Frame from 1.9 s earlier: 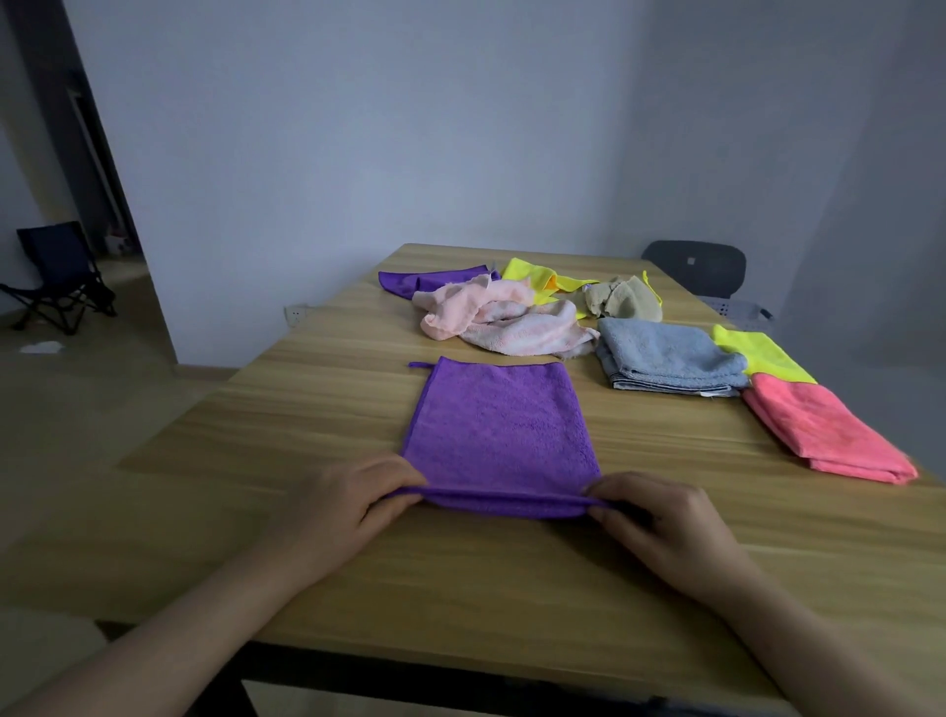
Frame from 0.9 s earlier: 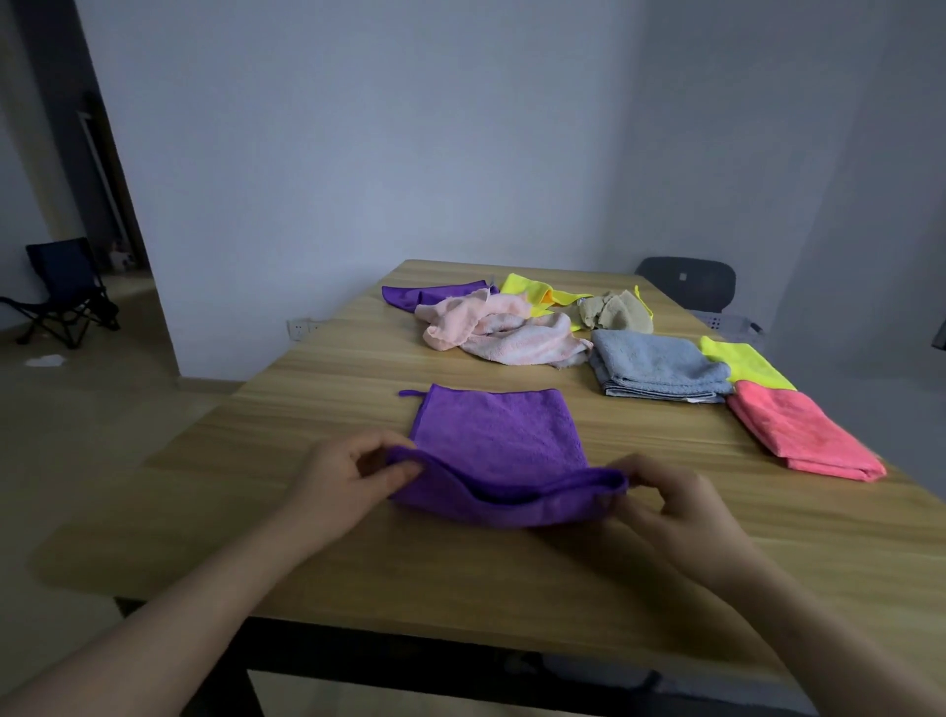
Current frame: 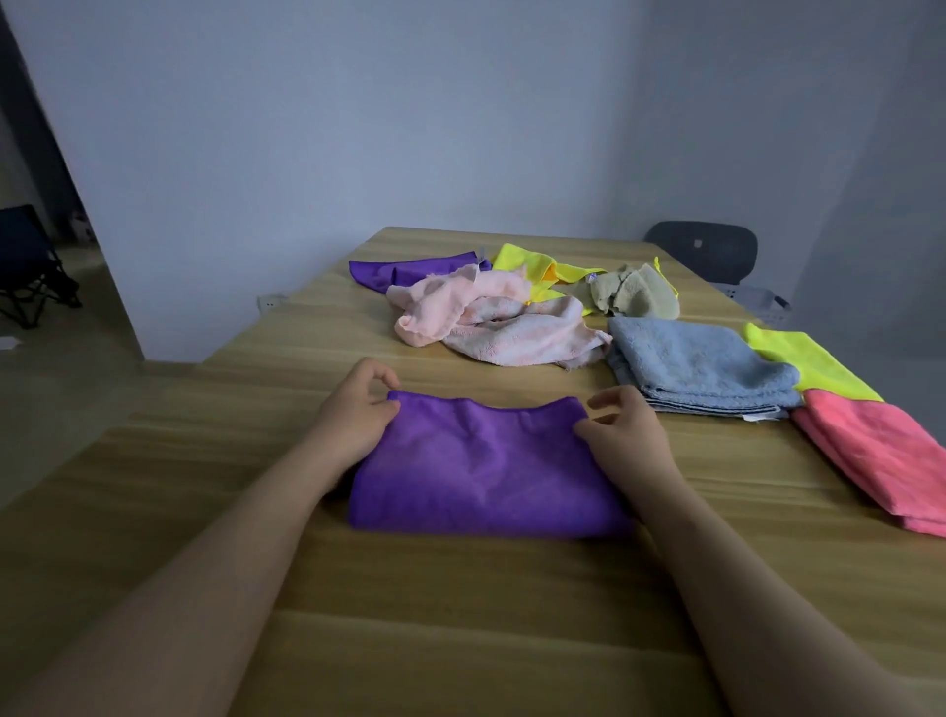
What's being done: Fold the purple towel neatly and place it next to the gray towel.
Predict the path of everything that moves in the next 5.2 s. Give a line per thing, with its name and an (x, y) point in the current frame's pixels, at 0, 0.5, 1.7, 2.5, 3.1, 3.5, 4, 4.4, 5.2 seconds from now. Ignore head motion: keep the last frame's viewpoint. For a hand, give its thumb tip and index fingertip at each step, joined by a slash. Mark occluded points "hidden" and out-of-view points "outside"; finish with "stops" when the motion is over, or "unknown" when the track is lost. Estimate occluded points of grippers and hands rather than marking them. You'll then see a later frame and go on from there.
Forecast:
purple towel: (488, 466) (485, 461) (499, 468) (490, 472) (487, 472) (488, 481) (500, 487) (505, 476) (467, 474)
left hand: (388, 404)/(396, 394) (419, 421)/(414, 393) (437, 386)/(455, 347) (469, 447)/(456, 442) (478, 443)/(458, 402) (448, 457)/(425, 415) (450, 471)/(434, 424) (461, 445)/(441, 405) (428, 430)/(435, 413)
right hand: (579, 423)/(584, 404) (582, 412)/(566, 404) (602, 405)/(592, 373) (509, 487)/(530, 448) (497, 445)/(534, 409) (565, 460)/(597, 431) (577, 470)/(611, 481) (612, 441)/(637, 425) (513, 439)/(501, 381)

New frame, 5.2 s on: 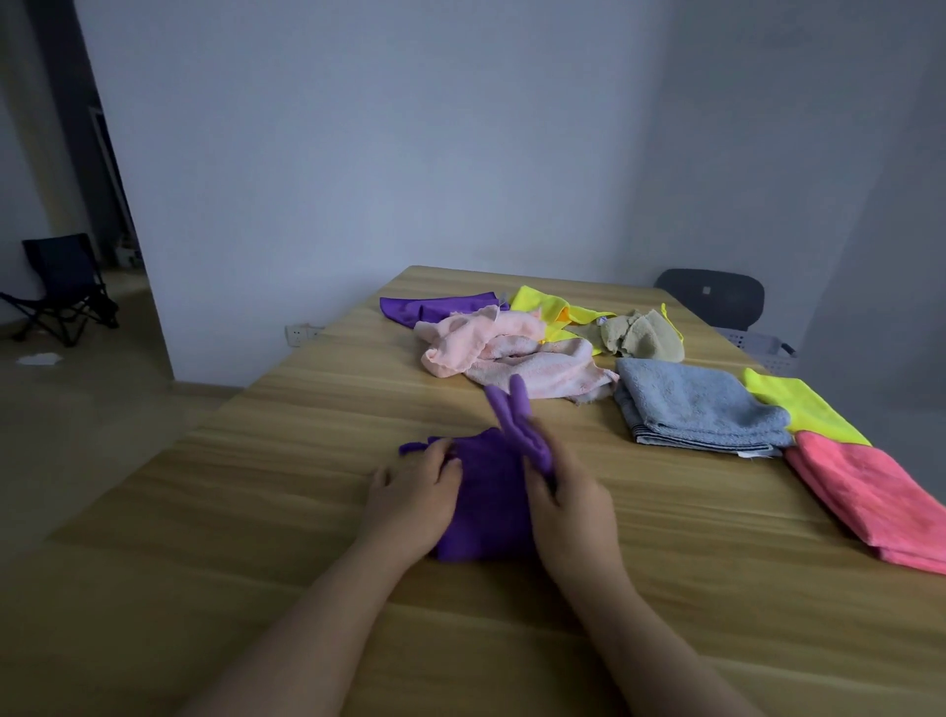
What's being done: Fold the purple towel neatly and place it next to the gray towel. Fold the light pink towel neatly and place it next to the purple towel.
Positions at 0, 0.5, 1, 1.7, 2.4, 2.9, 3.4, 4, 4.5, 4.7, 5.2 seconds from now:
purple towel: (488, 488) (477, 473) (506, 491) (524, 506) (762, 497) (751, 469) (784, 492) (776, 493) stops
plain light pink towel: (471, 336) (471, 336) (471, 336) (471, 336) (471, 336) (471, 336) (471, 336) (471, 336) (471, 336) (475, 335) (455, 361)
left hand: (454, 450)/(459, 437) (439, 457)/(458, 448) (459, 465)/(473, 468) (447, 459)/(463, 453) (600, 501)/(598, 499) (593, 492)/(599, 500) (565, 472)/(577, 483) (504, 423)/(517, 428) (451, 374)/(437, 341) (444, 366)/(434, 368) (413, 390)/(413, 388)
right hand: (528, 461)/(519, 410) (448, 524)/(441, 486) (496, 486)/(512, 450) (501, 529)/(495, 479) (765, 519)/(745, 491) (746, 479)/(762, 457) (716, 446)/(731, 434) (589, 457)/(583, 421) (545, 426)/(546, 420) (547, 423)/(548, 418) (555, 450)/(551, 427)

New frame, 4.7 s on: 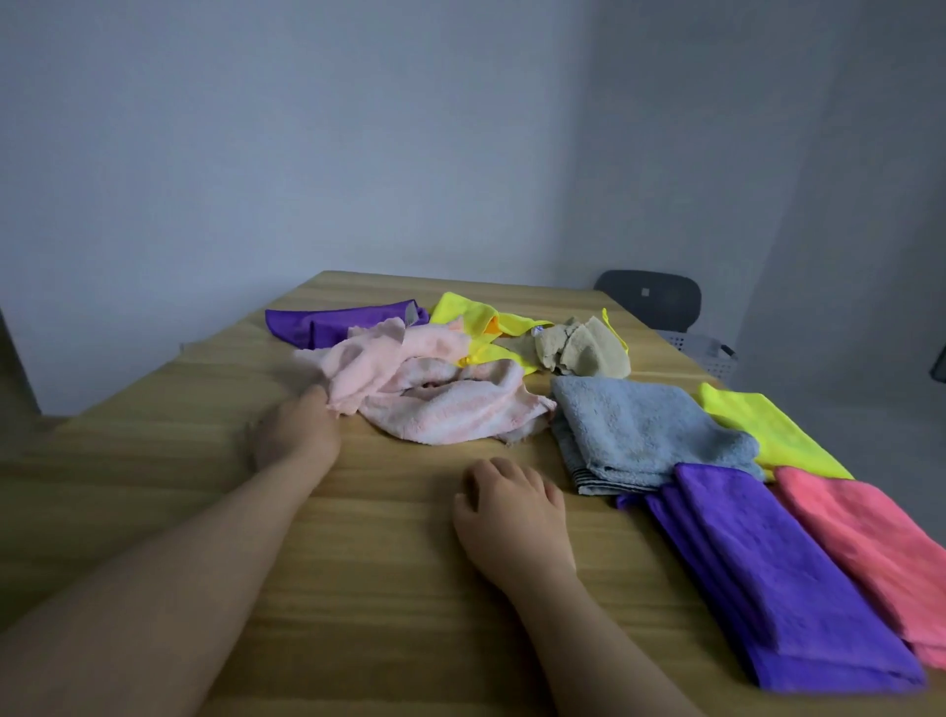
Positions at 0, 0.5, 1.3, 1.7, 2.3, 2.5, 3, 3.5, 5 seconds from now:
plain light pink towel: (377, 358) (305, 412) (312, 575) (324, 581) (387, 594) (354, 572) (379, 597) (415, 642) outside
left hand: (330, 402)/(319, 404) (225, 469)/(232, 464) (258, 604)/(268, 638) (221, 535)/(245, 538) (307, 680)/(352, 588) (241, 618)/(255, 582) (257, 593)/(235, 528) outside (283, 663)/(292, 645)
right hand: (461, 483)/(465, 472) (466, 537)/(462, 496) (382, 707)/(429, 545) (428, 612)/(395, 625) (438, 660)/(397, 584) (515, 572)/(498, 564) (507, 609)/(528, 506) (494, 616)/(488, 599) (462, 699)/outside

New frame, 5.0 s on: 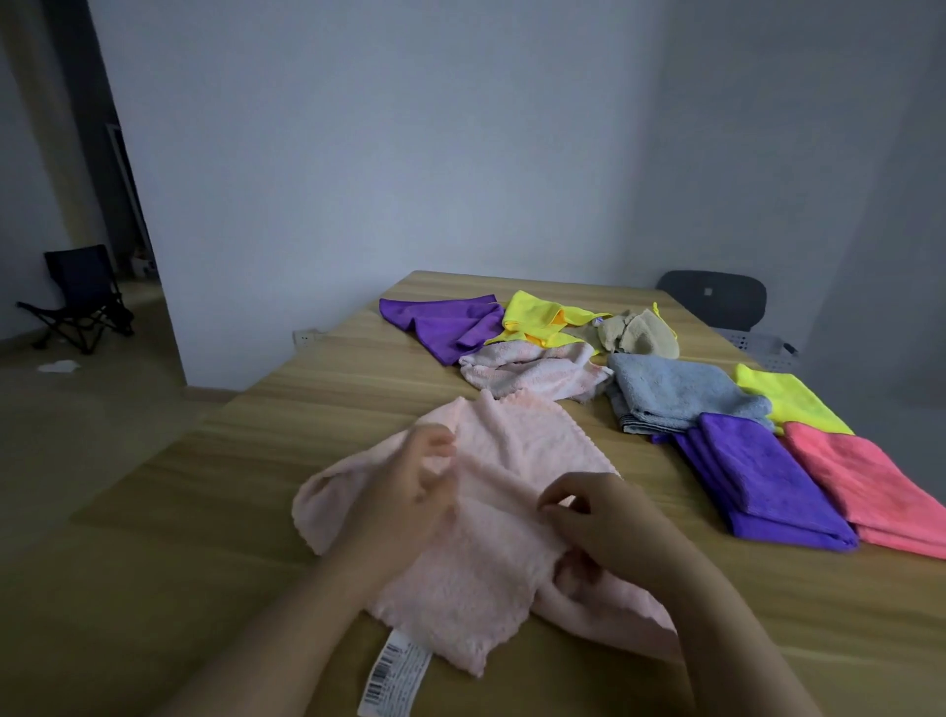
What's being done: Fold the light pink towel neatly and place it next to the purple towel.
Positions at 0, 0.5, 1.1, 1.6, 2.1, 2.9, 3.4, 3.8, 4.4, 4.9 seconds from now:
plain light pink towel: (485, 525) (474, 531) (471, 556) (462, 536) (466, 535) (466, 549) (469, 538) (470, 533) (468, 535) (453, 568)
left hand: (458, 464)/(467, 448) (382, 608)/(444, 535) (420, 530)/(404, 468) (370, 376)/(382, 380) (440, 463)/(420, 428) (420, 471)/(407, 426) (451, 491)/(437, 446) (452, 490)/(438, 446) (445, 487)/(432, 443) (407, 695)/(440, 620)
right hand: (546, 502)/(534, 515) (570, 495)/(570, 518) (528, 505)/(532, 468) (525, 502)/(531, 466) (526, 502)/(533, 465) (539, 535)/(551, 499) (601, 438)/(601, 422) (608, 418)/(612, 424) (522, 468)/(530, 413) outside/(502, 674)

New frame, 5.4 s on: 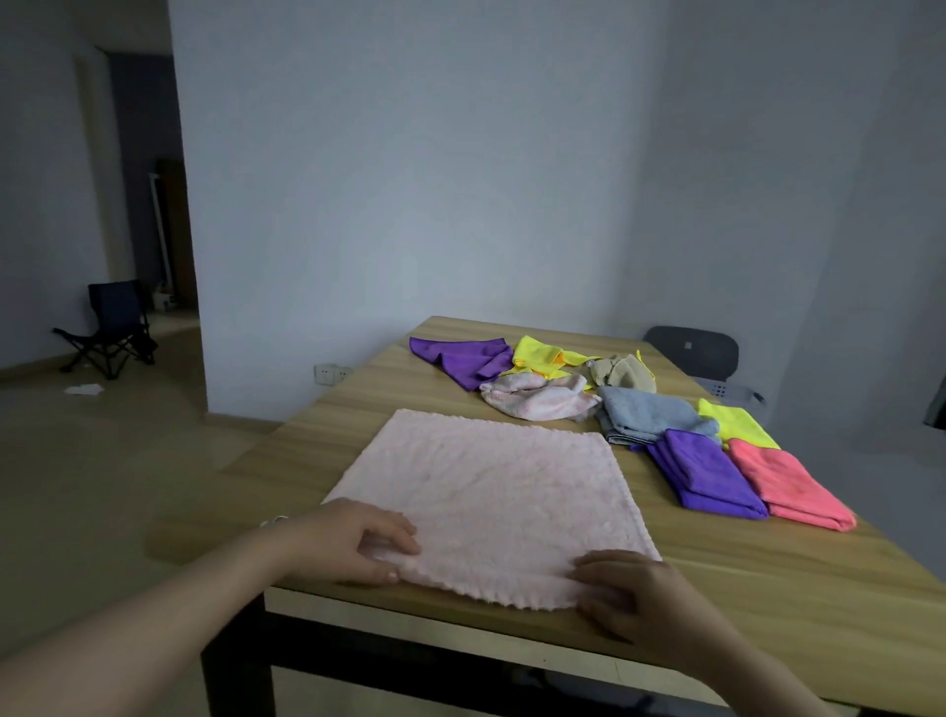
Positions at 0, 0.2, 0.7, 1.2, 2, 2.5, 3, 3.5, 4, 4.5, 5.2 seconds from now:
plain light pink towel: (495, 500) (491, 492) (498, 479) (502, 464) (496, 466) (503, 457) (498, 460) (482, 479) (484, 469) (494, 471) (486, 470)
left hand: (400, 573)/(427, 547) (367, 526)/(402, 539) (397, 489)/(407, 483) (383, 396)/(399, 399) (410, 435)/(396, 428) (400, 386)/(397, 394) (399, 401)/(398, 406) (375, 407)/(372, 416) (372, 401)/(368, 409) (449, 416)/(452, 394) (433, 462)/(419, 435)
right hand: (579, 604)/(559, 577) (615, 582)/(583, 557) (576, 523)/(588, 513) (626, 442)/(623, 441) (602, 452)/(600, 458) (617, 422)/(613, 427) (605, 434)/(601, 439) (597, 444)/(600, 453) (597, 434)/(600, 444) (585, 424)/(588, 414) (572, 470)/(588, 465)

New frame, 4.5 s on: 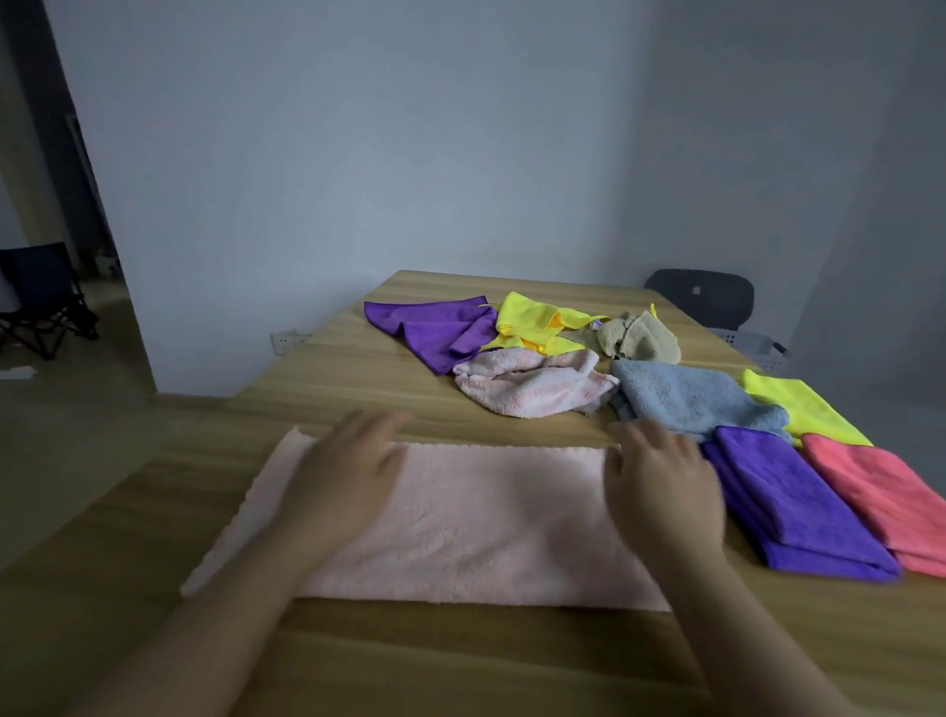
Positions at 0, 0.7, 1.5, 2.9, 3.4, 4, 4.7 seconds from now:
plain light pink towel: (473, 520) (461, 521) (463, 523) (468, 513) (413, 526) (456, 507) (477, 491)
left hand: (398, 440)/(404, 400) (376, 515)/(360, 463) (381, 516)/(362, 463) (366, 447)/(385, 450) (359, 459)/(370, 450) (397, 442)/(408, 426) (428, 474)/(423, 432)
right hand: (610, 441)/(613, 421) (594, 517)/(614, 497) (642, 497)/(657, 483) (538, 413)/(522, 355) (454, 475)/(446, 454) (542, 542)/(518, 512) (542, 539)/(531, 505)

